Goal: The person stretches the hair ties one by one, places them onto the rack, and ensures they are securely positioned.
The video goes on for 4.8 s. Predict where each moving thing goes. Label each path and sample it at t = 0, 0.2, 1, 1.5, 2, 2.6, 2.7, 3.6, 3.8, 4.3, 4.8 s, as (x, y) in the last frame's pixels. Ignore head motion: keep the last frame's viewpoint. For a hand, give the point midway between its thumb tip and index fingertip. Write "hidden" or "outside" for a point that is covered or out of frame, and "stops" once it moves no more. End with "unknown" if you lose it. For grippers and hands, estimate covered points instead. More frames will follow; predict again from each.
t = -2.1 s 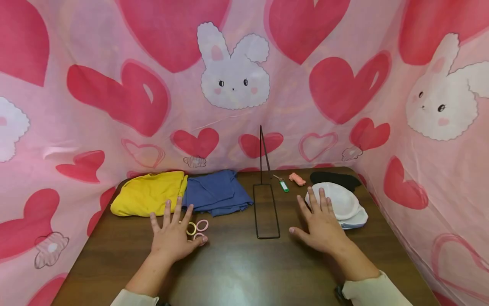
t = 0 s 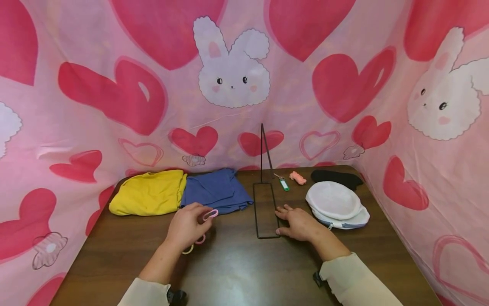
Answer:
pink hair tie: (210, 214) (216, 211) (242, 190) (255, 183) (264, 177) (265, 174) (265, 173) (261, 137) (261, 132) stops
left hand: (211, 218) (216, 214) (243, 192) (256, 184) (265, 178) (266, 174) (266, 173) (260, 135) (260, 130) (258, 131) (245, 147)

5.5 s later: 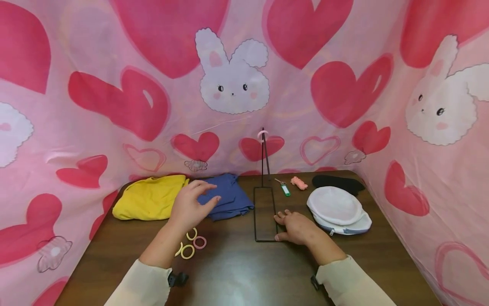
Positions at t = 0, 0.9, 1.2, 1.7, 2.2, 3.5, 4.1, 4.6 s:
pink hair tie: (199, 242) (199, 242) (199, 242) (202, 240) (202, 238) (217, 221) (246, 201) (266, 187)
left hand: (217, 195) (199, 232) (201, 244) (202, 246) (202, 244) (217, 225) (245, 204) (264, 190)

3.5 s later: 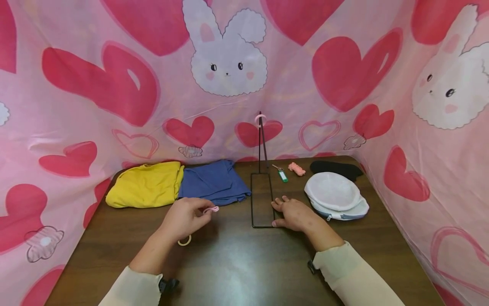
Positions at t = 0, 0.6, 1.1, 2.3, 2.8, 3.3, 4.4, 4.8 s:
pink hair tie: (212, 209) (241, 190) (262, 175) (261, 130) stops
left hand: (212, 213) (241, 192) (259, 178) (260, 128) (258, 123) (243, 142) (197, 194) (180, 208)

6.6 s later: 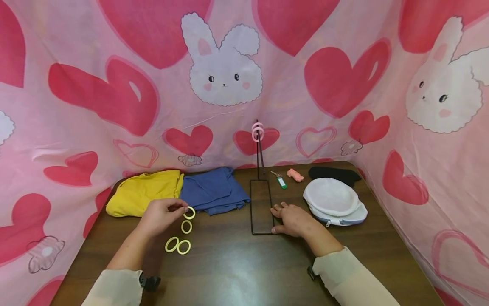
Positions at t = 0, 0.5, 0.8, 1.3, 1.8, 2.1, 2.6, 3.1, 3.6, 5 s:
yellow hair tie: (189, 212) (211, 202) (223, 198) (236, 185) (252, 179) (257, 174) (255, 155) (256, 139) (258, 136) (258, 136)
left hand: (185, 211) (206, 203) (217, 199) (229, 188) (241, 181) (247, 175) (247, 159) (252, 144) (250, 148) (202, 207)

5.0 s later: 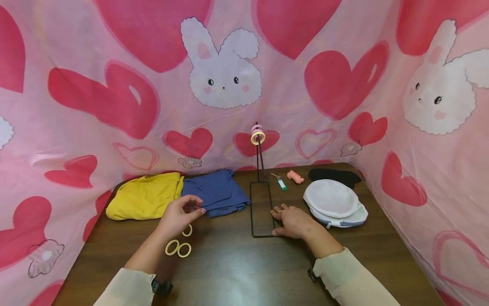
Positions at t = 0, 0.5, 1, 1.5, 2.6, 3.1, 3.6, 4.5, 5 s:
yellow hair tie: (186, 230) (186, 230) (187, 229) (186, 230) (207, 213) (222, 201) (239, 185) (257, 176) (255, 161)
left hand: (202, 209) (193, 222) (188, 232) (189, 232) (209, 216) (224, 204) (241, 189) (259, 180) (258, 164)

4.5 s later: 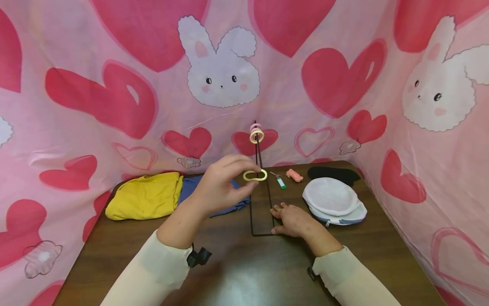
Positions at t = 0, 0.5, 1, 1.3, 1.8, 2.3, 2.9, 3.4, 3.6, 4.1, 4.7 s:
yellow hair tie: (255, 175) (253, 160) (252, 142) (256, 139) stops
left hand: (258, 179) (257, 163) (255, 145) (253, 146) (243, 158) (237, 169) (216, 198) (200, 217) (193, 227) (178, 248) (171, 253)

